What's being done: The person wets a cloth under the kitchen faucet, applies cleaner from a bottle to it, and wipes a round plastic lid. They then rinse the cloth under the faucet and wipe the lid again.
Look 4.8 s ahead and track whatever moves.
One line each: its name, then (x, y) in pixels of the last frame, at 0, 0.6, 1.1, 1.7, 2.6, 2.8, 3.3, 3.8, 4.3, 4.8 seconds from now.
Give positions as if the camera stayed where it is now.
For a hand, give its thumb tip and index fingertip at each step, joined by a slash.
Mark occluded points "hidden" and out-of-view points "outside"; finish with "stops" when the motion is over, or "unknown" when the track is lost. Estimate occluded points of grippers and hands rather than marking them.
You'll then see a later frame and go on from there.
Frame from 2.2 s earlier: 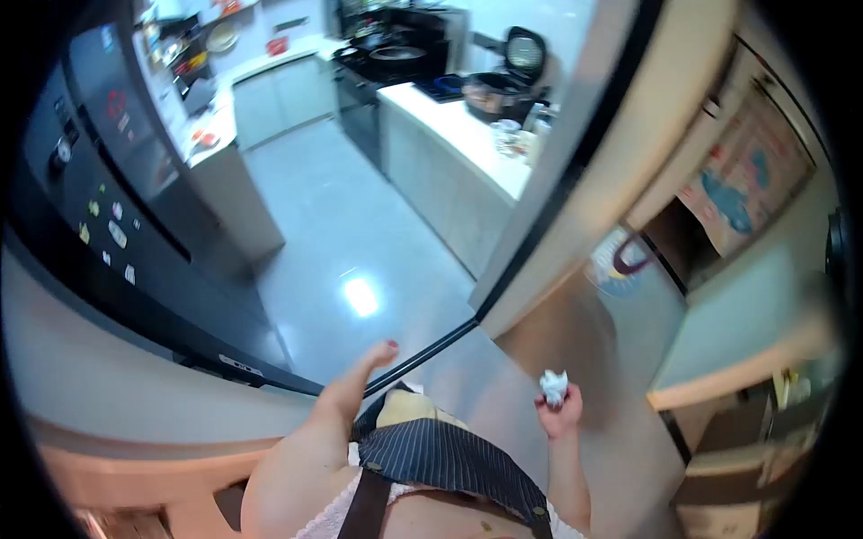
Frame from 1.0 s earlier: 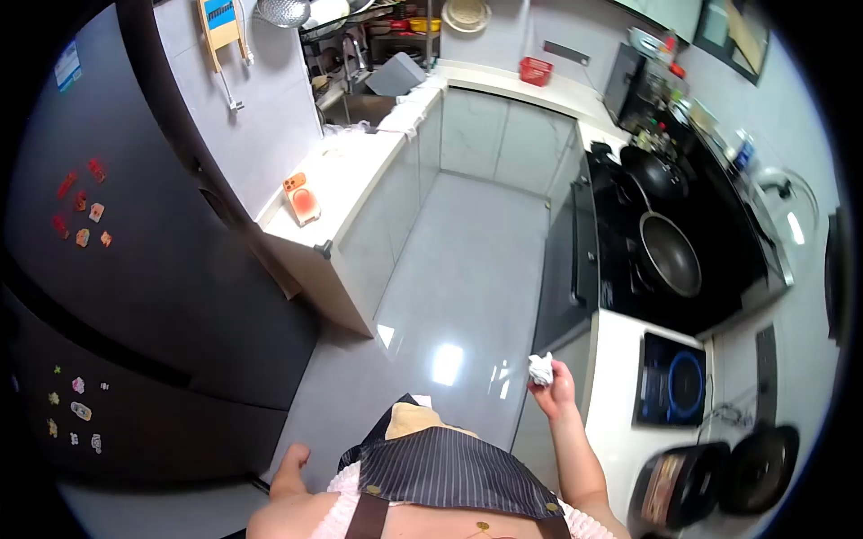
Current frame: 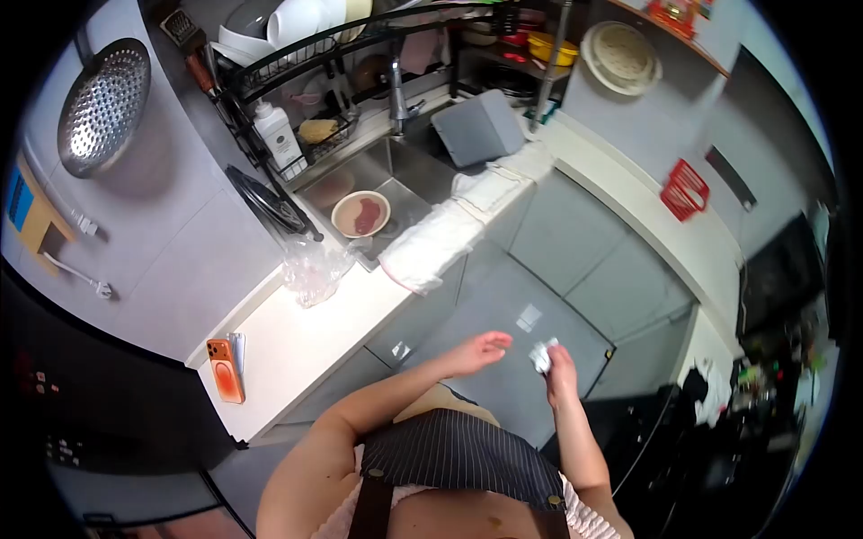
white cloth: (542, 356) (417, 202) (381, 214) (384, 212) (407, 211) (417, 197) hidden hidden hidden (418, 205)
left hand: (502, 358)/(511, 345) (416, 206)/(410, 198) (381, 212)/(378, 216) (383, 211)/(380, 213) (404, 205)/(400, 203) (418, 194)/(416, 202) (416, 218)/(415, 224) (419, 198)/(419, 203) (428, 217)/(426, 220) (423, 211)/(418, 217)
right hand: (550, 350)/(544, 348) (429, 169)/(427, 173) (416, 100)/(411, 103) (400, 89)/(398, 101) (411, 209)/(411, 214) (414, 193)/(413, 199) (415, 216)/(419, 219) (413, 205)/(417, 208) (418, 210)/(420, 209) (415, 200)/(414, 203)

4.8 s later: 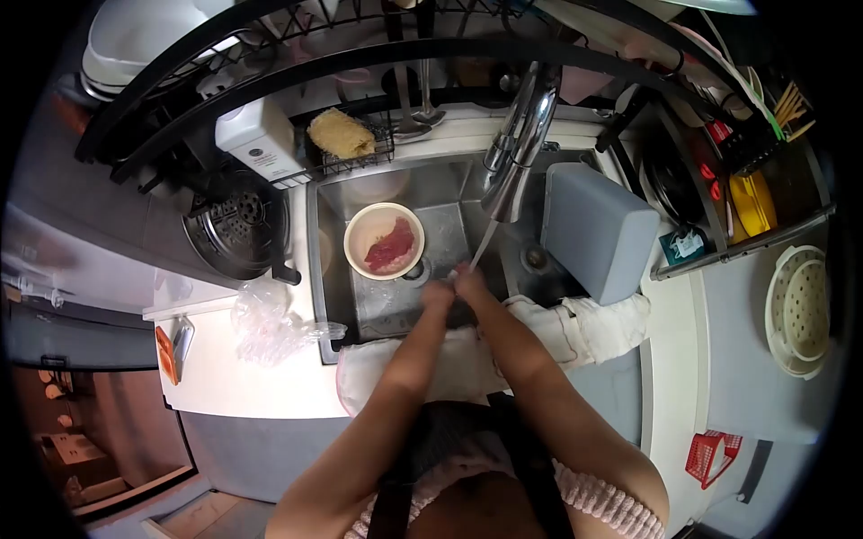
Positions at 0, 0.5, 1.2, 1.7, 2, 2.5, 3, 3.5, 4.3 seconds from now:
white cloth: (456, 276) hidden hidden (447, 300) (449, 296) (434, 279) (463, 276) (467, 278) (460, 258)
cream bowl with raw meat: (384, 241) (384, 241) (383, 240) (379, 252) (382, 248) (310, 318) (221, 388) (219, 372) (222, 377)
left hand: (454, 290)/(447, 288) (452, 291)/(445, 290) (392, 264)/(392, 271) (377, 278)/(370, 275) (373, 280)/(366, 276) (306, 368)/(300, 354) (236, 422)/(231, 416) (232, 410)/(234, 408) (459, 250)/(473, 247)
right hand: (454, 271)/(453, 270) (452, 292)/(452, 288) (452, 297)/(456, 284) (452, 292)/(455, 289) (448, 285)/(449, 283) (442, 255)/(439, 260) (457, 265)/(454, 254) (467, 263)/(462, 252) (459, 254)/(464, 253)

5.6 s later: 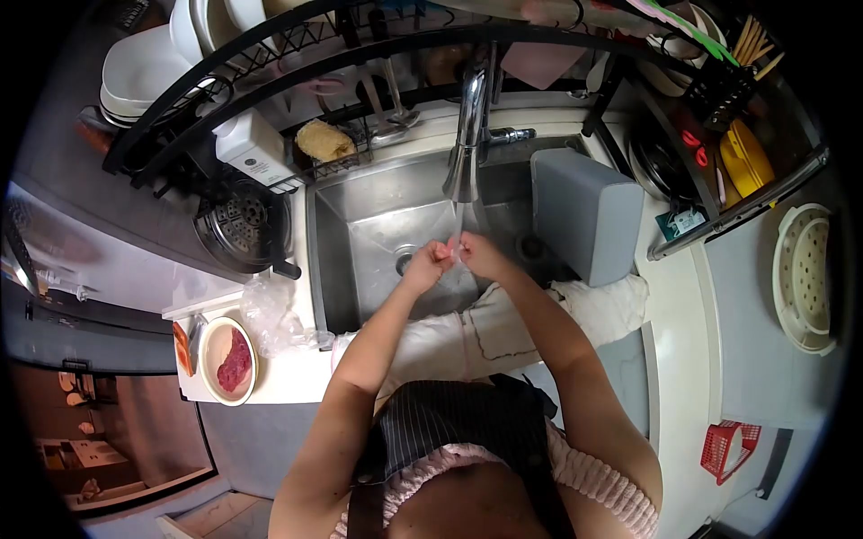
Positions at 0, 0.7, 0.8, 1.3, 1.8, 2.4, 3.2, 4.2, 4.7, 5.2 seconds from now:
white cloth: (454, 251) (449, 263) (449, 265) (438, 253) (445, 244) (442, 269) hidden (463, 236) (439, 260) (448, 267)
left hand: (453, 259)/(448, 255) (445, 238)/(445, 245) (443, 234)/(443, 240) (409, 229)/(417, 230) (452, 241)/(463, 242) (441, 232)/(452, 247) (453, 237)/(465, 240) (454, 235)/(462, 235) (443, 231)/(457, 225) (429, 252)/(448, 248)
right hand: (461, 251)/(452, 244) (443, 259)/(441, 251) (442, 255)/(440, 253) (455, 247)/(454, 245) (435, 245)/(445, 236) (442, 231)/(449, 240) (454, 234)/(461, 236) (438, 262)/(435, 254) (443, 228)/(447, 225) (452, 241)/(454, 237)

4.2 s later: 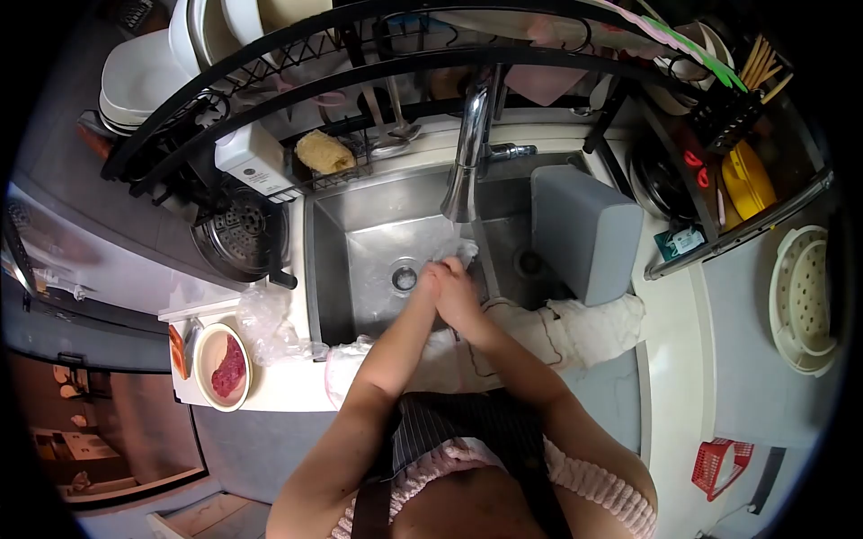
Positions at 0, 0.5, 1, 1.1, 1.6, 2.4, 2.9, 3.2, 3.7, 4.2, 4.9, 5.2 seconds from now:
white cloth: (460, 253) (435, 276) (444, 282) (443, 265) (441, 268) (437, 273) (439, 275) (441, 276) (443, 278) (443, 266) (448, 268) (451, 269)
left hand: (451, 251)/(459, 252) (440, 248)/(454, 242) (425, 268)/(445, 264) (433, 264)/(449, 264) (446, 244)/(464, 252) (415, 271)/(417, 267) (444, 253)/(458, 255) (442, 238)/(460, 244) (427, 270)/(428, 270) (429, 261)/(432, 264) (437, 245)/(451, 249) (440, 248)/(457, 251)
right hand: (434, 279)/(432, 271) (440, 245)/(444, 240) (449, 257)/(452, 253) (437, 264)/(441, 260) (438, 252)/(444, 259) (451, 248)/(448, 241) (438, 251)/(446, 250) (438, 243)/(446, 245) (439, 246)/(444, 243) (446, 255)/(447, 253) (437, 250)/(440, 262) (448, 237)/(453, 239)

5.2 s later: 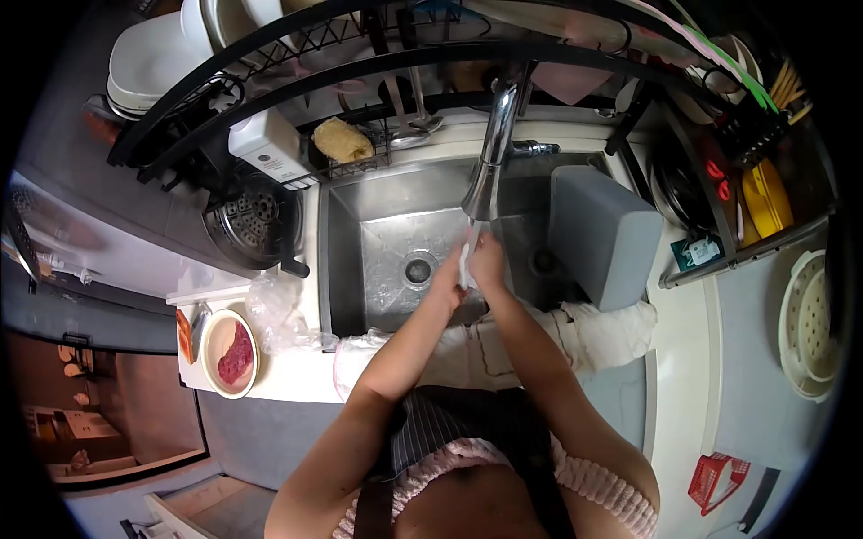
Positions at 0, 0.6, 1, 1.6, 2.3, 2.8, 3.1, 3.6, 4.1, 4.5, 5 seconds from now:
white cloth: (467, 265) (465, 261) (464, 257) (463, 254) (453, 256) (477, 261) (473, 257) (460, 264) (446, 273) (391, 326) (247, 477)
left hand: (457, 244)/(474, 247) (451, 244)/(471, 239) (484, 254)/(474, 241) (441, 253)/(458, 252) (441, 246)/(466, 242) (469, 244)/(477, 241) (464, 242)/(475, 242) (420, 261)/(434, 278) (448, 259)/(451, 265) (394, 329)/(392, 315) (251, 491)/(244, 480)
right hand: (466, 233)/(471, 235) (453, 250)/(457, 247) (473, 240)/(453, 233) (470, 237)/(459, 239) (461, 251)/(465, 250) (528, 165)/(552, 150) (531, 145)/(551, 141) (478, 269)/(482, 254) (471, 291)/(468, 276) (398, 336)/(395, 316) (244, 459)/(244, 458)

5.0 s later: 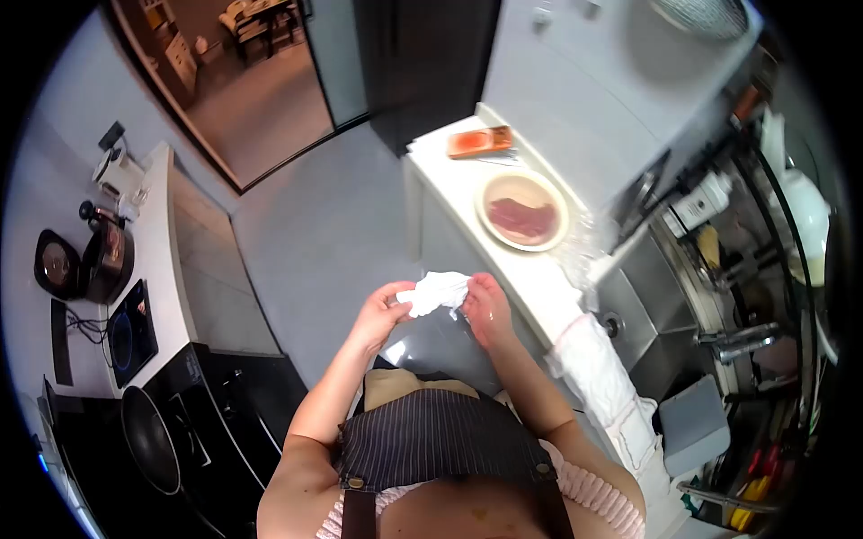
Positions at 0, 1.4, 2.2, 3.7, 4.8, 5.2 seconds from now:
white cloth: (436, 292) (219, 96) (241, 39) outside outside outside
left hand: (416, 305)/(420, 287) (211, 103)/(215, 100) (232, 44)/(233, 43) outside outside outside
right hand: (471, 282)/(468, 281) (222, 92)/(223, 92) (241, 34)/(242, 35) outside outside outside

